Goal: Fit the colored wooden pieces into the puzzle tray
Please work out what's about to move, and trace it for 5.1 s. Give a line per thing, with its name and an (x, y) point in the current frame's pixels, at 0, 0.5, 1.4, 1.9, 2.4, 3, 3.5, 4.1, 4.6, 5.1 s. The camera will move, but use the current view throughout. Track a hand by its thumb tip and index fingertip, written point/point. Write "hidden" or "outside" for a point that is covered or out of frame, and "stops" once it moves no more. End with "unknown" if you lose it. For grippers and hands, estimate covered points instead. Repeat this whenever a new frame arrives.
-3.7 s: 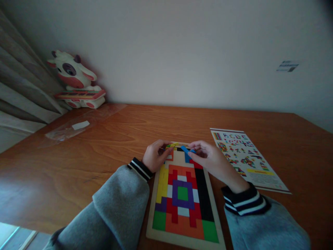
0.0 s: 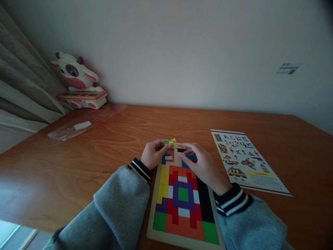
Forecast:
orange wooden piece: (169, 156) (171, 154) (172, 158) (176, 156) (176, 157) (196, 149) (195, 154) stops
yellow zigzag wooden piece: (173, 141) (172, 139) (173, 141) (174, 144) (173, 142) (174, 143) (177, 147) (185, 142) (179, 150) (172, 158)
yellow T-shaped wooden piece: (174, 146) (173, 145) (173, 146) hidden hidden hidden (173, 147) (176, 145) (164, 140) (167, 145)
green square wooden piece: (167, 142) (165, 142) (166, 142) (167, 145) (166, 144) (166, 144) (167, 145) (169, 146) (158, 141) (161, 147)
left hand: (173, 146)/(173, 143) (171, 144)/(171, 141) (173, 146)/(172, 143) (172, 148)/(172, 145) (171, 146)/(171, 144) (172, 147)/(171, 144) (175, 150)/(177, 147) (176, 151)/(175, 146) (163, 142)/(162, 140) (169, 149)/(168, 146)
right hand: (180, 155)/(179, 146) (171, 160)/(169, 160) (176, 160)/(172, 150) (175, 161)/(176, 151) (175, 160)/(175, 155) (200, 142)/(198, 148) (182, 153)/(179, 148) (190, 144)/(186, 136) (183, 155)/(179, 141) (174, 157)/(174, 158)

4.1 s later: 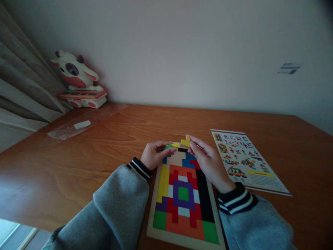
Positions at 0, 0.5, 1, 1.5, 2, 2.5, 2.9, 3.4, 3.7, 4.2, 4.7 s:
orange wooden piece: (196, 153) (196, 153) (196, 153) (196, 153) (196, 154) (196, 155) (197, 154) (201, 151) (201, 150) (207, 146) (193, 149)
yellow zigzag wooden piece: (185, 142) (179, 149) (172, 157) (170, 163) stops
yellow T-shaped wooden piece: (176, 144) (164, 139) (167, 145) (167, 145) (174, 145) (170, 140) (171, 140) (173, 142) (171, 140) (171, 140) (173, 142)
green square wooden piece: (169, 146) (158, 141) (161, 146) (163, 146) (165, 145) (163, 142) (164, 142) (166, 144) (163, 142) (163, 142) (166, 144)
left hand: (176, 150)/(175, 146) (163, 142)/(162, 139) (169, 148)/(168, 146) (168, 147)/(168, 144) (172, 148)/(173, 145) (170, 143)/(170, 141) (170, 143)/(170, 142) (173, 146)/(173, 144) (171, 143)/(171, 142) (171, 144)/(170, 143) (172, 146)/(173, 143)
right hand: (190, 144)/(186, 136) (183, 154)/(179, 141) (174, 157)/(174, 157) (167, 163)/(171, 160) (179, 151)/(177, 147) (198, 149)/(198, 149) (197, 145)/(197, 144) (188, 150)/(187, 146) (195, 154)/(198, 149) (199, 147)/(200, 146) (189, 149)/(188, 146)

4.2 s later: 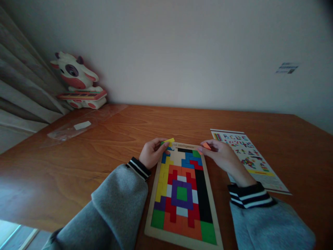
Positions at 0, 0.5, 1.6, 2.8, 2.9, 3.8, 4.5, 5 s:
orange wooden piece: (206, 146) (192, 148) (187, 152) (191, 147) (195, 147) (192, 149) (189, 150) (186, 151)
yellow T-shaped wooden piece: (170, 140) (172, 141) (176, 147) (190, 138) (193, 139) (185, 143) (187, 143) (177, 150)
green square wooden piece: (162, 142) (165, 144) hidden (161, 144) (156, 141) (157, 145) hidden hidden
small white wooden piece: hidden hidden hidden (172, 144) (162, 135) (159, 141) (164, 169) (164, 169)
left hand: (170, 144)/(170, 143) (172, 145)/(172, 142) (174, 150)/(176, 149) (170, 143)/(169, 143) (159, 134)/(160, 136) (163, 141)/(163, 134) (171, 146)/(175, 145) (177, 155)/(177, 154)
right hand: (199, 147)/(200, 145) (189, 149)/(188, 146) (180, 155)/(180, 152) (191, 143)/(188, 146) (196, 141)/(193, 147) (188, 148)/(187, 149) (189, 147)/(188, 148) (183, 153)/(181, 152)

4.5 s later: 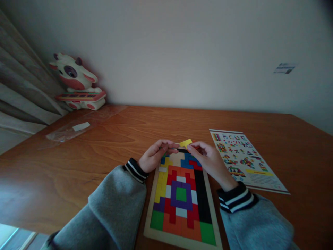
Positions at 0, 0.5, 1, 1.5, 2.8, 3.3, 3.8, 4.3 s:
orange wooden piece: (188, 151) (185, 152) (185, 149) (180, 152) (176, 162) stops
yellow T-shaped wooden piece: (186, 143) (176, 150) (169, 143) (169, 145) (174, 147) (183, 145) (183, 146) (187, 143)
green square wooden piece: hidden hidden (157, 148) (157, 150) (158, 152) (157, 148) (157, 144) (156, 141)
left hand: (170, 147)/(173, 145) (176, 155)/(176, 155) (171, 147)/(168, 143) (171, 148)/(168, 142) (173, 149)/(173, 151) (162, 148)/(168, 140) (156, 137)/(154, 136) (159, 138)/(161, 138)
right hand: (188, 148)/(187, 148) (181, 154)/(180, 153) (184, 151)/(184, 143) (182, 154)/(180, 145) (181, 153)/(179, 147) (187, 148)/(186, 143) (186, 149)/(186, 146) (190, 146)/(191, 143)

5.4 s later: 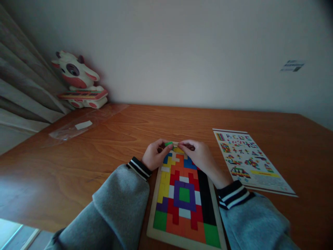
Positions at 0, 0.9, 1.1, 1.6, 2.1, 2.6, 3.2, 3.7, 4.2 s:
orange wooden piece: (180, 161) (180, 161) (180, 161) (180, 161) (180, 161) (181, 158) (200, 141) (191, 150) (210, 142)
yellow T-shaped wooden piece: (178, 150) (178, 150) (180, 151) (179, 149) (179, 146) (176, 145) (181, 154) (182, 147) (195, 141)
green square wooden piece: (169, 144) (173, 146) (172, 146) (172, 145) (177, 151) (174, 147) (179, 155) (179, 150) (180, 152)
left hand: (174, 146)/(173, 147) (173, 146)/(174, 145) (173, 146)/(174, 145) (173, 145)/(173, 145) (177, 151)/(178, 150) (174, 147)/(175, 148) (181, 156)/(181, 155) (178, 152)/(180, 150) (181, 152)/(180, 145)
right hand: (180, 145)/(178, 146) (176, 153)/(176, 148) (174, 152)/(175, 148) (178, 146)/(175, 148) (184, 146)/(180, 147) (179, 162)/(182, 155) (198, 140)/(200, 140) (192, 148)/(185, 146) (200, 139)/(198, 138)

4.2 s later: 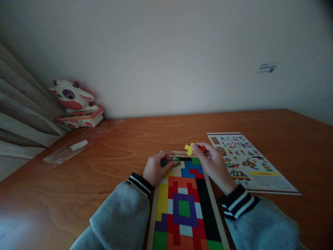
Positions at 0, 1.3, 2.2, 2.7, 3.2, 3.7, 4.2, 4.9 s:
orange wooden piece: (202, 149) (190, 160) (189, 156) stops
yellow T-shaped wooden piece: (189, 149) (179, 162) (173, 156) (173, 163) (173, 166) (174, 164) stops
left hand: (177, 162)/(176, 155) (179, 164)/(178, 157) (170, 156)/(171, 151) (175, 167)/(175, 159) (172, 166)/(175, 161) (172, 161)/(173, 160) (169, 175)/(177, 167) (169, 184)/(172, 172)
right hand: (193, 147)/(192, 146) (183, 158)/(181, 157) (188, 155)/(185, 149) (187, 156)/(184, 155) (187, 156)/(184, 155) (187, 157)/(186, 148) (187, 157)/(184, 151) (187, 156)/(188, 147)

